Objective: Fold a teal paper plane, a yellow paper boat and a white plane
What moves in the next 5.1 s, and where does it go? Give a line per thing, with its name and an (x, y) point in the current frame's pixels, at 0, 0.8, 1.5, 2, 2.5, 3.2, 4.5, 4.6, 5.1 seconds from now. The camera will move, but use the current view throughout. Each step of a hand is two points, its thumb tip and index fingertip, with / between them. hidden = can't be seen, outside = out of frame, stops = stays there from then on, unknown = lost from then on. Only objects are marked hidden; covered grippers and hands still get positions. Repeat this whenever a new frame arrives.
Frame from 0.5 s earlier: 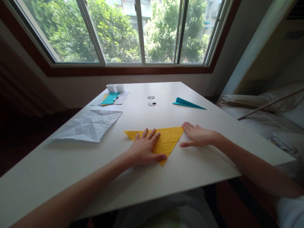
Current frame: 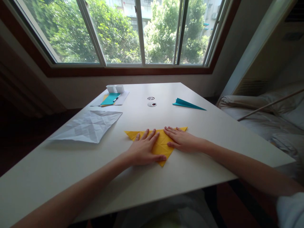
yellow origami paper: (161, 142) (158, 142) (156, 138) (162, 131) (161, 134) (156, 137) (160, 131) (161, 134) (162, 141)
left hand: (165, 157)/(159, 133) (149, 145)/(140, 130) (144, 140)/(142, 127) (140, 127)/(139, 118) (146, 139)/(142, 136) (140, 137)/(142, 127) (135, 131)/(134, 132) (134, 131)/(134, 131) (136, 133)/(140, 135)
right hand: (166, 144)/(163, 131) (169, 145)/(165, 131) (176, 140)/(171, 140) (179, 122)/(175, 116) (180, 129)/(177, 128) (178, 137)/(176, 136) (185, 128)/(183, 128) (186, 127)/(183, 128) (185, 128)/(182, 131)

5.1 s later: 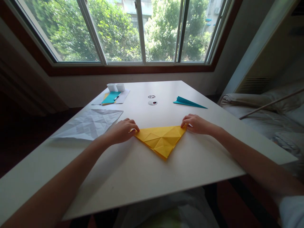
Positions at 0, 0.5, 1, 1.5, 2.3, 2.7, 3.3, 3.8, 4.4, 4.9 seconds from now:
yellow origami paper: (162, 139) (162, 140) (162, 141) (164, 141) (163, 141) (162, 140) (162, 136) (159, 135) (165, 131) (164, 136)
left hand: (136, 131)/(140, 133) (162, 146)/(156, 137) (164, 161)/(159, 135) (166, 161)/(158, 133) (164, 144)/(161, 134) (151, 141)/(143, 129) (142, 132)/(139, 124) (140, 129)/(139, 124) (142, 130)/(139, 121) (148, 141)/(149, 131)
right hand: (186, 126)/(182, 129) (175, 134)/(174, 134) (166, 149)/(162, 136) (175, 140)/(179, 126) (166, 142)/(162, 130) (166, 141)/(163, 129) (182, 143)/(173, 129) (178, 132)/(174, 133) (181, 118)/(182, 122) (180, 129)/(172, 124)

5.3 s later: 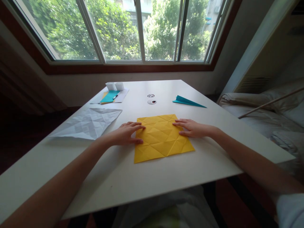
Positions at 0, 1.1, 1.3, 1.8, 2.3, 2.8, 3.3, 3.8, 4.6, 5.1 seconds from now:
yellow origami paper: (161, 136) (159, 144) (160, 141) (162, 141) (164, 135) (162, 141) (162, 142) (162, 140) (162, 133) (160, 130)
left hand: (143, 141)/(145, 128) (149, 137)/(156, 136) (153, 144)/(155, 133) (157, 143)/(155, 133) (153, 136)/(153, 128) (157, 145)/(156, 134) (154, 143)/(157, 132) (153, 140)/(150, 128) (149, 126)/(149, 122) (147, 127)/(148, 122)
right hand: (179, 134)/(173, 124) (174, 140)/(168, 133) (175, 138)/(169, 134) (172, 139)/(167, 132) (171, 139)/(169, 131) (173, 137)/(168, 132) (172, 139)/(167, 132) (172, 138)/(169, 131) (171, 136)/(169, 129) (176, 125)/(175, 116)

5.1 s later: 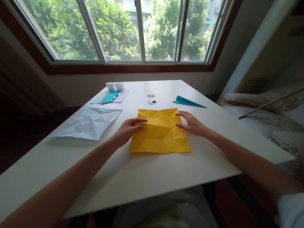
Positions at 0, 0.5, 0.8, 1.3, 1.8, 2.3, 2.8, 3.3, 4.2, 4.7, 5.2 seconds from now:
yellow origami paper: (160, 130) (158, 122) (159, 121) (158, 124) (166, 144) (167, 134) (162, 126) (161, 125) (163, 133) (162, 138) (163, 140)
left hand: (147, 127)/(148, 122) (143, 121)/(144, 116) (143, 121)/(143, 116) (144, 121)/(143, 115) (149, 132)/(152, 125) (142, 119)/(145, 118) (146, 123)/(144, 115) (146, 123)/(146, 118) (154, 128)/(155, 125) (155, 131)/(157, 127) (156, 131)/(158, 126)
right hand: (176, 125)/(175, 116) (179, 120)/(175, 116) (180, 119)/(177, 116) (181, 114)/(176, 112) (182, 115)/(174, 118) (181, 117)/(178, 114) (179, 116)/(177, 110) (177, 117)/(175, 112) (174, 120)/(172, 120) (169, 125)/(168, 124) (169, 126)/(170, 126)

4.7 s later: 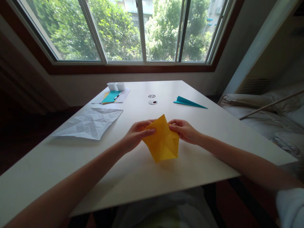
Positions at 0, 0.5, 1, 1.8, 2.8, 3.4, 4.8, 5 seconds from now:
yellow origami paper: (162, 139) (164, 141) (160, 138) (161, 123) (157, 138) (157, 127) (163, 125) (163, 125)
left hand: (156, 131)/(158, 127) (157, 131)/(159, 127) (154, 129)/(156, 127) (149, 122)/(151, 122) (154, 127)/(154, 125) (152, 124)/(146, 117) (151, 126)/(149, 123) (151, 125)/(149, 118)
right hand: (170, 126)/(169, 125) (170, 127)/(170, 127) (172, 123)/(173, 124) (177, 118)/(168, 122) (167, 136)/(163, 135) (166, 148)/(162, 128) (174, 123)/(175, 123) (175, 121)/(176, 117)

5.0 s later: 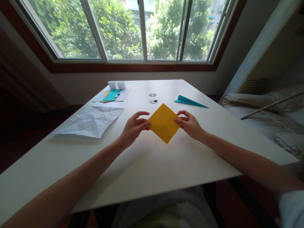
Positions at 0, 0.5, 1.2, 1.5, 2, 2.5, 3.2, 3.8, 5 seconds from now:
yellow origami paper: (164, 124) (167, 132) (162, 127) (163, 128) (164, 134) stops
left hand: (152, 123)/(150, 116) (155, 140)/(161, 140) (155, 145)/(163, 139) (156, 148)/(164, 139) (160, 139)/(161, 140) (160, 139)/(158, 129) (155, 137)/(154, 126) (151, 133)/(152, 129) (162, 147)/(167, 142)
right hand: (176, 119)/(178, 115) (173, 125)/(173, 116) (169, 139)/(165, 126) (170, 135)/(168, 123) (169, 137)/(163, 131) (169, 138)/(164, 130) (170, 136)/(168, 124) (172, 135)/(169, 123) (171, 137)/(167, 134)

